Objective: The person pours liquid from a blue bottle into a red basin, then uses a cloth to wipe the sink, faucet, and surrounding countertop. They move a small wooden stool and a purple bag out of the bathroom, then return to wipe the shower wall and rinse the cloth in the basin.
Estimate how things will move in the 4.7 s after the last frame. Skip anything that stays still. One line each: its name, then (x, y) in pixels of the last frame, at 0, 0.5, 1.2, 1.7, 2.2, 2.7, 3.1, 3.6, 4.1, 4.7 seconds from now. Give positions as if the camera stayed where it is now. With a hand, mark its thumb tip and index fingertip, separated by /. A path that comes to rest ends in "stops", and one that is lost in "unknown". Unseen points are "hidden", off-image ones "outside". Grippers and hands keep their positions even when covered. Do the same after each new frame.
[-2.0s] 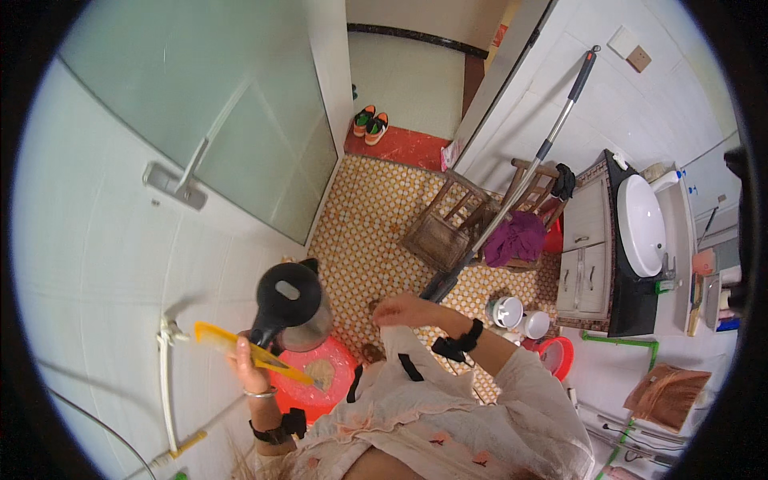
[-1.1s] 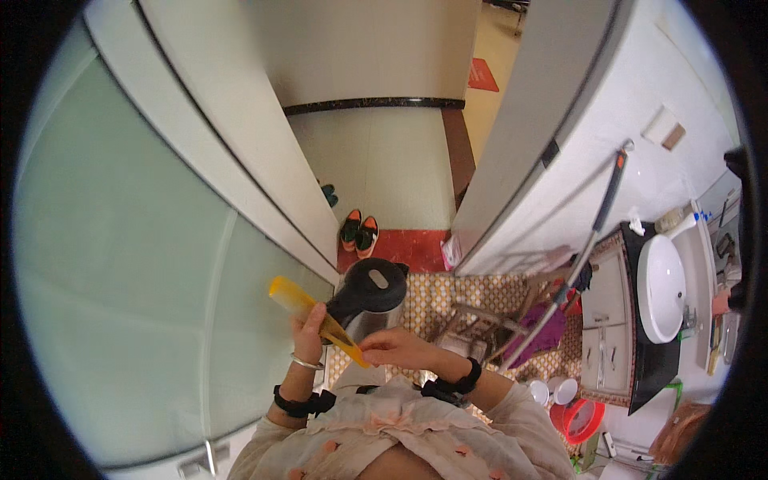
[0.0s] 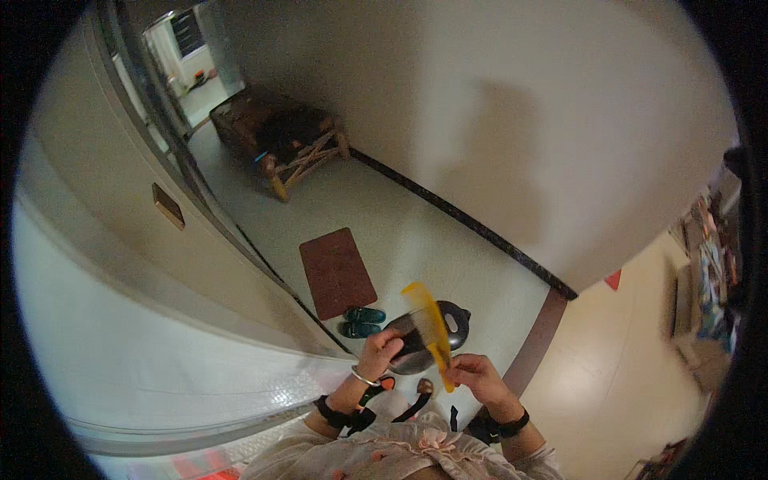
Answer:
steel and black electric kettle: (430, 336) (364, 218) (277, 176) (267, 159) (270, 164) (322, 403) hidden hidden hidden hidden
yellow comb: (432, 334) (421, 188) (379, 123) (365, 128) (350, 195) hidden hidden hidden hidden hidden
left hand: (401, 337)/(401, 338) (355, 217)/(352, 223) (266, 177)/(259, 178) (256, 158)/(246, 160) (265, 168)/(259, 165) (338, 435)/(329, 424) outside unknown
right hand: (447, 373)/(445, 375) (439, 210)/(435, 212) (386, 133)/(384, 136) (374, 136)/(378, 140) (355, 207)/(358, 215) (420, 449)/(417, 449) unknown

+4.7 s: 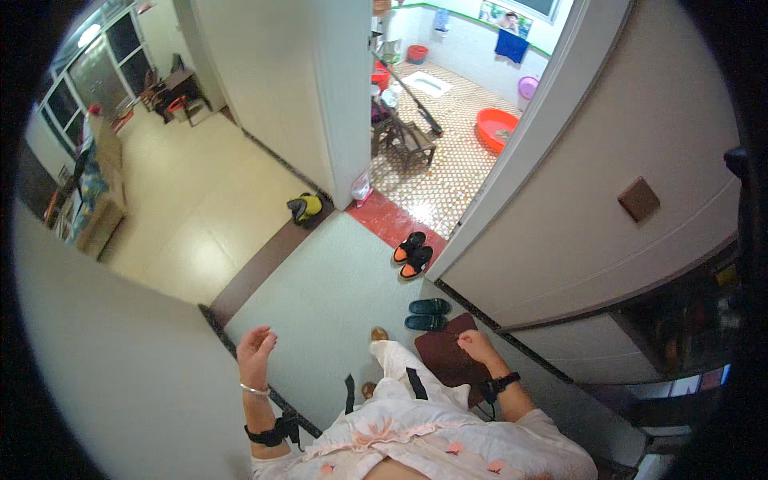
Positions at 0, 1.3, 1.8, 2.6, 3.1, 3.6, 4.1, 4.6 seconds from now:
small dark wooden chair: (408, 142) (408, 142) (408, 142) (567, 276) (627, 452) outside outside hidden
left hand: (270, 338)/(267, 329) (445, 225)/(444, 221) (457, 270)/(452, 270) (480, 441)/(466, 438) outside outside outside outside
right hand: (457, 341)/(459, 337) (482, 248)/(480, 249) (475, 251)/(474, 253) (514, 314)/(516, 312) (563, 390)/(566, 387) (560, 462)/(563, 456) outside outside

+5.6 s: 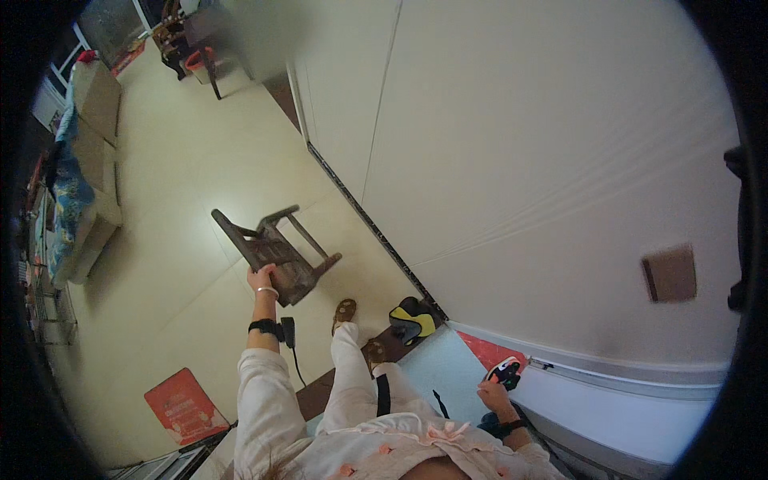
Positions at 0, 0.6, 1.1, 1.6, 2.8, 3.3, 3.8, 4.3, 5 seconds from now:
small dark wooden chair: (278, 254) (296, 221) (322, 215) (342, 370) stops
larger wooden chair: (487, 74) (487, 74) (487, 74) (487, 74) (487, 74) (540, 267) (556, 286) (569, 332) (584, 378)
purple garment: (563, 253) (563, 253) (563, 253) (563, 253) (563, 253) (563, 253) (580, 270) (591, 322) (608, 365)
black cloth: (542, 255) (542, 255) (542, 255) (542, 255) (542, 255) (542, 255) (563, 277) (584, 327) (603, 372)
left hand: (271, 263)/(263, 261) (307, 210)/(293, 205) (344, 225)/(339, 215) (479, 388)/(477, 380) (580, 409)/(579, 400) (586, 426)/(576, 425) (587, 430)/(576, 430) (577, 430)/(572, 425) (584, 374)/(573, 375)
right hand: (476, 392)/(478, 387) (477, 430)/(472, 428) (479, 452)/(477, 451) (485, 478)/(484, 476) (591, 323)/(588, 323) (544, 286)/(539, 286) (558, 303)/(555, 305) (574, 347)/(569, 348) (582, 395)/(582, 397)

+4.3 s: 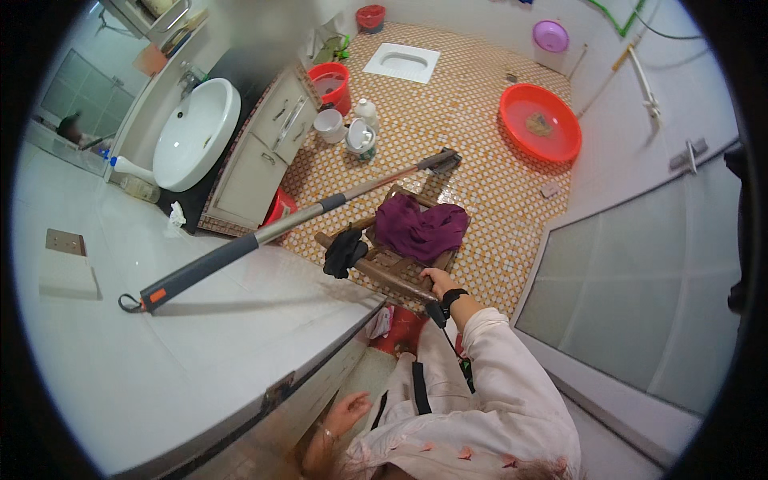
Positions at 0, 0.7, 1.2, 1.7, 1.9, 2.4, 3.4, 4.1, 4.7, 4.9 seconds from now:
larger wooden chair: (398, 256) (445, 312) (466, 348) (457, 434) (448, 453) outside outside (298, 449) (306, 455) (305, 453)
purple garment: (420, 228) (468, 280) (492, 322) (489, 414) (473, 439) (428, 473) (285, 467) (275, 443) (284, 449) (287, 450)
black cloth: (344, 252) (405, 307) (432, 353) (432, 456) outside outside outside outside outside outside
left hand: (366, 405)/(368, 395) (414, 311)/(408, 313) (439, 352)/(423, 345) (441, 447)/(423, 433) (431, 479)/(415, 462) outside outside outside outside outside
right hand: (420, 271)/(422, 273) (471, 335)/(471, 338) (491, 374)/(490, 377) (478, 463)/(474, 463) (464, 479)/outside outside outside (271, 447)/(267, 440) outside outside

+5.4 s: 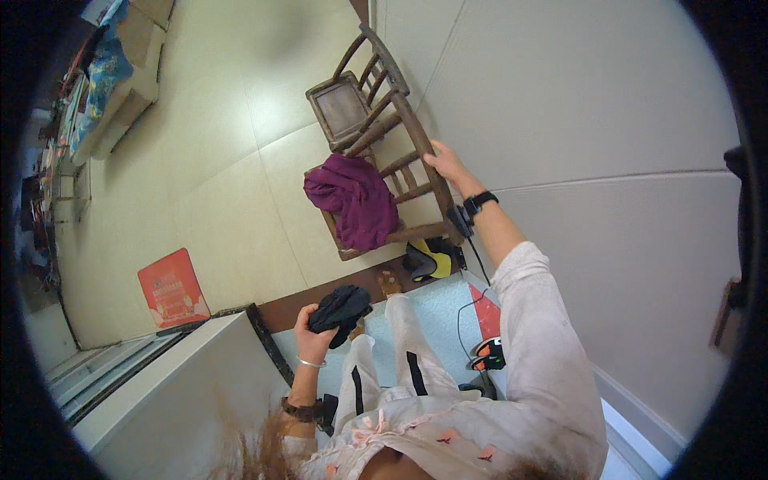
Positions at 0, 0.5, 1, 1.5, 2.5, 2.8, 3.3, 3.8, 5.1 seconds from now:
larger wooden chair: (390, 186) (365, 257) (365, 257) (365, 257) (365, 257) (365, 257) (365, 257) (365, 257) hidden
purple garment: (353, 199) (343, 272) (343, 272) (343, 272) (343, 272) (343, 272) (343, 272) (343, 272) hidden
black cloth: (340, 311) (352, 388) outside outside (470, 277) (445, 280) (430, 293) (430, 293) hidden
left hand: (336, 325)/(320, 306) (329, 370)/(340, 342) (377, 441)/(399, 430) outside/(456, 462) (450, 277)/(447, 244) (430, 264)/(429, 232) (428, 348)/(427, 337) (501, 479)/(513, 465) (637, 367)/(637, 358)
right hand: (425, 155)/(426, 146) (389, 352)/(377, 321) (428, 459)/(435, 442) (469, 470)/(482, 460) (447, 445)/(460, 438) (438, 456)/(452, 448) (456, 473)/(466, 467) outside/(494, 477) (604, 416)/(603, 411)

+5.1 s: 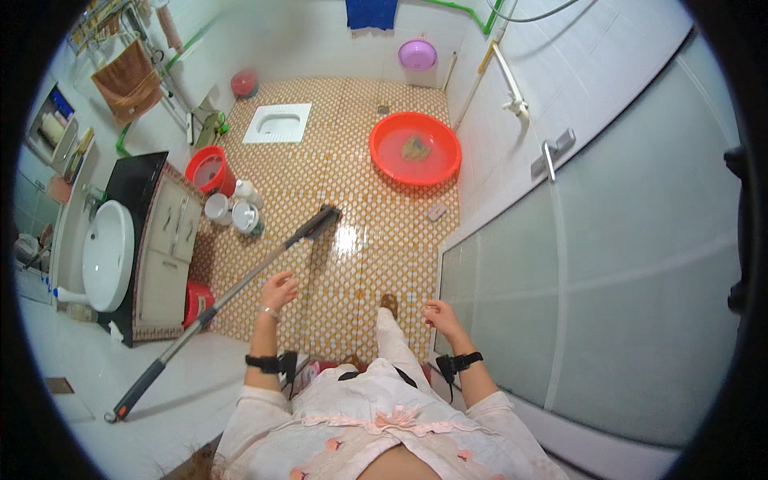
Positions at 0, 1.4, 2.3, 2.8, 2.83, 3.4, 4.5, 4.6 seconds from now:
large red basin: (414, 149) (413, 165) (409, 172) (395, 168) (396, 168) (398, 155) (390, 145) (390, 145)
tan wet rag: (415, 148) (415, 148) (410, 168) (409, 162) (409, 160) (406, 136) (450, 171) (478, 164)
left hand: (293, 279)/(291, 272) (374, 183)/(374, 185) (375, 178)/(374, 180) (367, 184)/(354, 191) (366, 183)/(353, 190) (366, 165)/(362, 165) (356, 142)/(350, 144) (356, 141)/(350, 143)
right hand: (424, 311)/(424, 306) (400, 192)/(401, 189) (428, 198)/(432, 207) (385, 193)/(384, 198) (385, 191)/(384, 197) (392, 173)/(388, 179) (445, 141)/(446, 141) (469, 139)/(468, 138)

